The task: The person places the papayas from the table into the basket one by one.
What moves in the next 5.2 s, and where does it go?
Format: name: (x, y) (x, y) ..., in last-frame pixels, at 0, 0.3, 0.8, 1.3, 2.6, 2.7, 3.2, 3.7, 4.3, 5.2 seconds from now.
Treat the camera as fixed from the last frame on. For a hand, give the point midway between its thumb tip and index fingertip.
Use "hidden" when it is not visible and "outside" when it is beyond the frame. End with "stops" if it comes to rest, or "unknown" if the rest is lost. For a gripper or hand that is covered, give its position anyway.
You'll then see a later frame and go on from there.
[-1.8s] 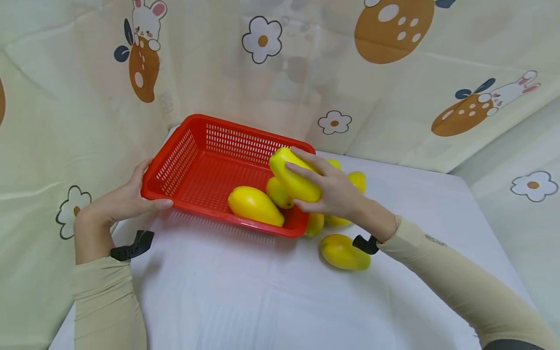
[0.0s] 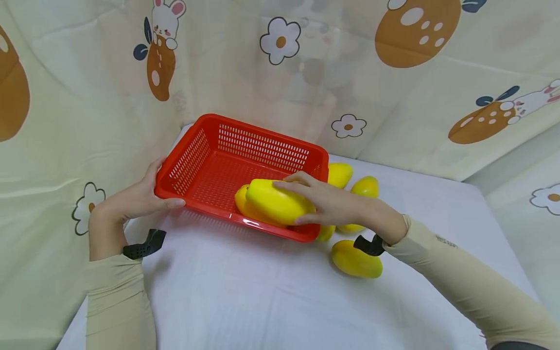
large yellow papaya: (279, 202) (274, 197) (266, 195) (256, 189) (261, 183) stops
medium yellow-green papaya: (356, 259) (356, 259) (356, 259) (356, 259) (356, 259) (356, 259) (356, 259) (358, 263) (361, 270) (353, 278)
right hand: (293, 203) (291, 199) (281, 197) (279, 205) (355, 203) (364, 204) (376, 225) (362, 236) (363, 248) (354, 270)

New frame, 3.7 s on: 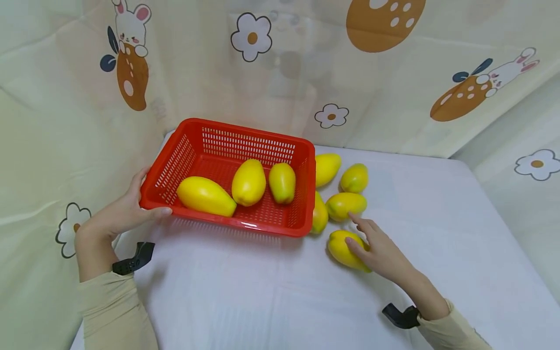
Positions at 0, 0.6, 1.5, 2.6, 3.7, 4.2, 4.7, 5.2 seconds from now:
medium yellow-green papaya: (351, 251) (355, 258) (348, 265) (377, 252) (394, 240) (392, 232) (383, 227) (365, 226)
right hand: (352, 225) (355, 235) (347, 258) (372, 247) (394, 230) (393, 225) (384, 221) (366, 220)

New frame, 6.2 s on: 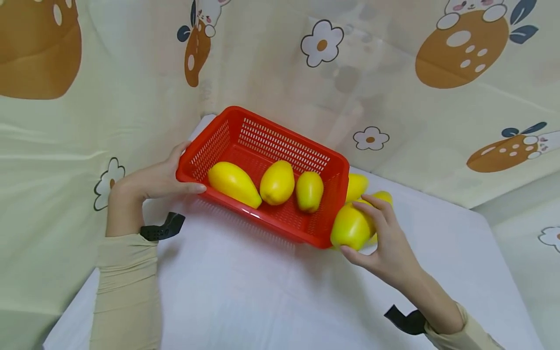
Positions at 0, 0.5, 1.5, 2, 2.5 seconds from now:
medium yellow-green papaya: (353, 227) (339, 220) (316, 212) (309, 212) (300, 209)
right hand: (354, 224) (340, 218) (316, 211) (308, 211) (299, 212)

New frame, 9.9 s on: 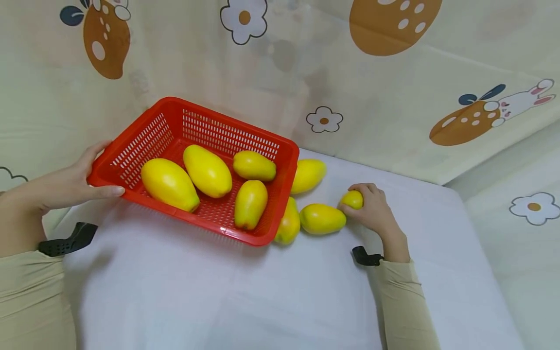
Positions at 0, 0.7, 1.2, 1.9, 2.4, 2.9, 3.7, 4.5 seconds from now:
small yellow-green papaya: (353, 202) (366, 206) (376, 209) (380, 201) (371, 198) (349, 190) (296, 186) (259, 189)
right hand: (352, 198) (367, 201) (376, 202) (378, 194) (368, 192) (346, 185) (293, 185) (254, 192)

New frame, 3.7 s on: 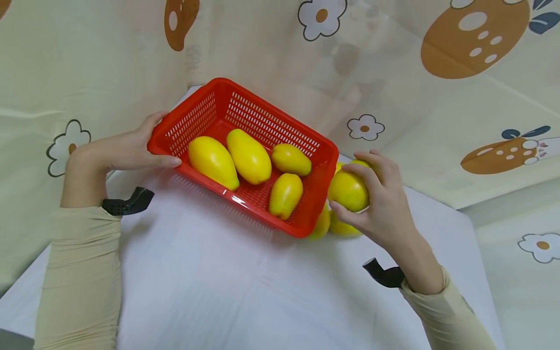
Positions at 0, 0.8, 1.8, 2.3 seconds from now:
small yellow-green papaya: (350, 189) (308, 185) (277, 181) (262, 180)
right hand: (346, 187) (302, 187) (275, 179) (260, 178)

